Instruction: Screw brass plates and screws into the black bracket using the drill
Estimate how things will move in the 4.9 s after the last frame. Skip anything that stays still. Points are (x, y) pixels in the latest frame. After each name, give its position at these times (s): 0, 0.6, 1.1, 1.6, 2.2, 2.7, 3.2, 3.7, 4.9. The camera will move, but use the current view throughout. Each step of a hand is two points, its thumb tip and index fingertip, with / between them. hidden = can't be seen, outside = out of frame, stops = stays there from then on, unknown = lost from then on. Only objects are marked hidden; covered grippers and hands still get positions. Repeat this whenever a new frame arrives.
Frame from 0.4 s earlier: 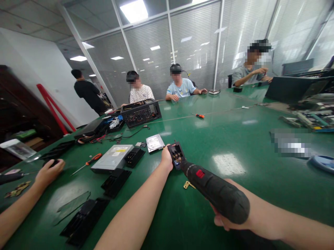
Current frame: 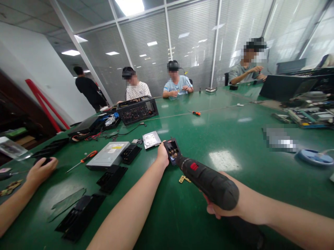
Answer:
black cordless drill: (213, 186) (212, 185) (207, 184) (203, 185) (209, 185) (212, 184) stops
right hand: (209, 220)/(206, 197) (210, 221)/(210, 200) (210, 234)/(210, 204) (220, 237)/(207, 212) (217, 228)/(211, 205) (217, 223)/(211, 203) (219, 224)/(213, 205) (218, 225)/(202, 199) (220, 227)/(215, 209)

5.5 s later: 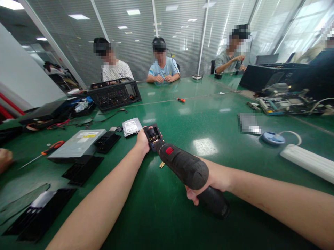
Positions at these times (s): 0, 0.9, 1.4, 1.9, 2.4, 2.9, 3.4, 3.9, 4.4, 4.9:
right hand: (189, 206)/(184, 188) (189, 205)/(185, 189) (189, 205)/(189, 189) (189, 204)/(182, 189) (190, 205)/(189, 191) (189, 204)/(171, 178) (189, 204)/(173, 181) stops

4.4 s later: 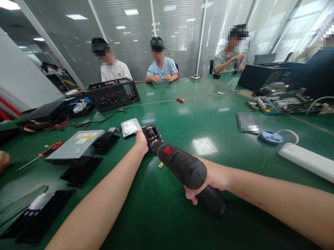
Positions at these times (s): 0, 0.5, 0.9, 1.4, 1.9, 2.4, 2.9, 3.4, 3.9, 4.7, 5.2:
right hand: (188, 205)/(173, 182) (189, 204)/(173, 183) (189, 203)/(188, 189) (190, 204)/(190, 190) (190, 205)/(188, 191) (189, 205)/(183, 185) (189, 204)/(186, 188) (189, 205)/(184, 187) (188, 204)/(183, 187) (189, 207)/(175, 183) (188, 205)/(168, 177)

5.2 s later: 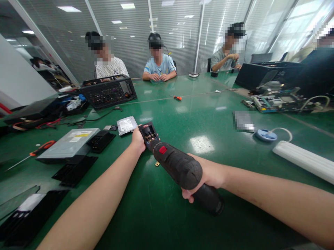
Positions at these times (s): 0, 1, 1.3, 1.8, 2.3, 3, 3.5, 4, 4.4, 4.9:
black cordless drill: (181, 169) (182, 170) (181, 169) (180, 170) (179, 171) (177, 173) stops
right hand: (184, 203)/(164, 175) (186, 207)/(178, 185) (186, 207)/(176, 183) (184, 208)/(164, 175) (186, 209)/(178, 186) (186, 212)/(181, 192) stops

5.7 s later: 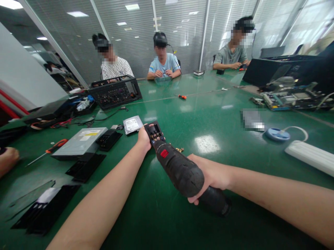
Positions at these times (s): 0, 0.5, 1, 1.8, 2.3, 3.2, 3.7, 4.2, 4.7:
black cordless drill: (183, 174) (184, 177) (184, 177) (198, 153) (195, 154) (195, 158) (187, 165) (196, 160) (196, 161)
right hand: (193, 210)/(187, 192) (192, 214)/(186, 193) (192, 215)/(188, 193) (190, 172)/(181, 160) (185, 171)/(177, 156) (185, 183)/(177, 166) (185, 191)/(171, 143) (190, 186)/(174, 151) (190, 184)/(188, 169)

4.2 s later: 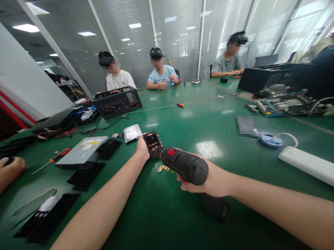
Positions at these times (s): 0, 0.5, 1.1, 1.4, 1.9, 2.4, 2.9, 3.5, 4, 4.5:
right hand: (182, 194)/(168, 160) (182, 192)/(180, 177) (182, 199)/(166, 157) (183, 198)/(166, 159) (183, 198)/(169, 151) stops

